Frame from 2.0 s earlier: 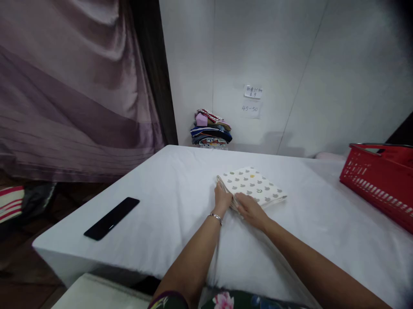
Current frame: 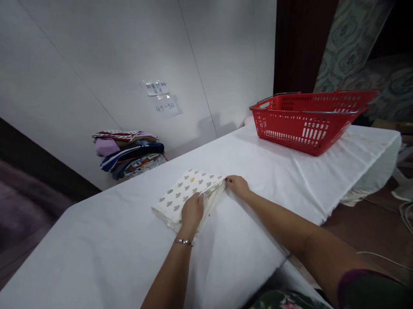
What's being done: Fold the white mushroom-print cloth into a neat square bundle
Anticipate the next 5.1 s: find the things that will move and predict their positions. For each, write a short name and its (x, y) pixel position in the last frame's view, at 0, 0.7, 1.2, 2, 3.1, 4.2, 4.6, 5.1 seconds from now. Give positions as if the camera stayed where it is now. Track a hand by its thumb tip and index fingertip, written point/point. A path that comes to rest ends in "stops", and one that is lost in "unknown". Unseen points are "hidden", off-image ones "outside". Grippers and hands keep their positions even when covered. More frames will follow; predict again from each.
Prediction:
left hand: (201, 195)/(203, 200) (216, 181)/(215, 181) (217, 179)/(215, 182) (217, 180)/(214, 177) (189, 177)/(185, 177) (189, 166)/(188, 171) (188, 172)/(184, 176) (215, 200)/(211, 186)
right hand: (228, 182)/(225, 183) (227, 184)/(224, 184) (227, 183)/(222, 181) (223, 180)/(223, 179) (221, 180)/(221, 179) stops

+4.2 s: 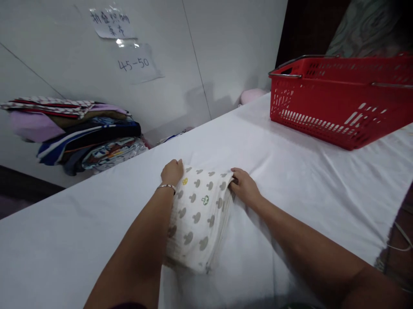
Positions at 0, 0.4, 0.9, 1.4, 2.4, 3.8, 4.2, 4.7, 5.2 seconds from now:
white mushroom-print cloth: (196, 212) (194, 210) (188, 208) (189, 213) (191, 215) (192, 214) (192, 214) (197, 213) (200, 208)
left hand: (180, 160)/(179, 166) (180, 171)/(174, 175) (230, 222)/(221, 199) (211, 218)/(213, 203) (228, 224)/(232, 218) (227, 217)/(228, 210) (223, 217)/(225, 213) (221, 241)/(218, 220) (147, 223)/(144, 227)

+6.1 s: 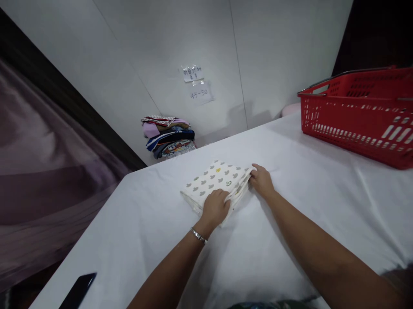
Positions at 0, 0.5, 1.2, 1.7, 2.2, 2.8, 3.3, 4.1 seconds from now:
left hand: (228, 201)/(230, 196) (229, 205)/(230, 196) (227, 203)/(236, 191) (225, 205)/(235, 194) (227, 205)/(234, 195) (228, 207)/(234, 197) (233, 200)/(235, 191) (226, 204)/(236, 188)

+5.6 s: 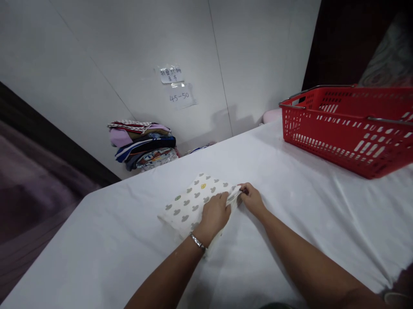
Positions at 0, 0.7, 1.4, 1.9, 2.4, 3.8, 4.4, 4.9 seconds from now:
left hand: (227, 205)/(228, 195) (233, 191)/(231, 193) (233, 189)/(229, 193) (233, 186)/(231, 189) (196, 183)/(193, 186) (227, 209)/(225, 199) (228, 193)/(227, 185) (223, 188)/(226, 186)
right hand: (243, 194)/(240, 191) (241, 194)/(236, 189) (242, 195)/(233, 192) (240, 194)/(234, 191) (239, 194)/(234, 193) (238, 192)/(230, 190) stops

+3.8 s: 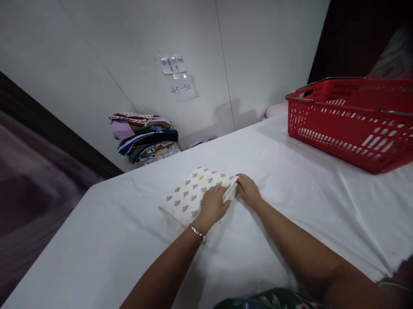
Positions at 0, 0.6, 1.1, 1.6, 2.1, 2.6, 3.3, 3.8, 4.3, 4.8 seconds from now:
white mushroom-print cloth: (197, 196) (196, 198) (197, 197) (197, 196) (198, 196) (197, 198) (202, 200) (201, 206) (199, 209) (199, 209)
left hand: (230, 201)/(228, 191) (232, 186)/(231, 178) (226, 180)/(230, 179) (227, 185)/(230, 179) (228, 185)/(229, 177) (230, 199)/(231, 186) (212, 235)/(212, 218) (177, 231)/(180, 227) (177, 229)/(174, 225) (189, 230)/(175, 223)
right hand: (241, 185)/(233, 183) (238, 185)/(233, 184) (238, 184)/(234, 184) (240, 184)/(236, 183) (241, 185)/(237, 185) (239, 181)/(235, 176) (237, 183)/(235, 184) (237, 193)/(233, 185) (204, 243)/(198, 234) (201, 245)/(196, 236)

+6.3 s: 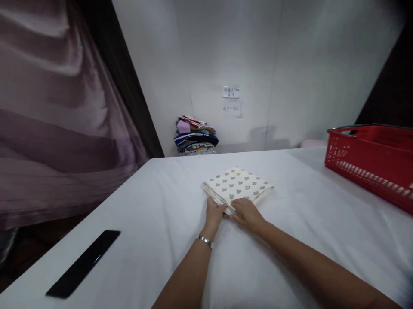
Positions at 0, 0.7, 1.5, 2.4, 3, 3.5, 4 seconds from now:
left hand: (228, 203)/(215, 194) (227, 203)/(218, 196) (211, 184)/(209, 190) (214, 182)/(208, 181) (249, 204)/(249, 197) (249, 202)/(249, 196) (247, 200)/(248, 200)
right hand: (231, 215)/(230, 210) (234, 206)/(231, 205) (233, 215)/(226, 208) (233, 215)/(225, 205) (267, 198)/(268, 194) (265, 197)/(265, 193) (263, 198)/(264, 194)

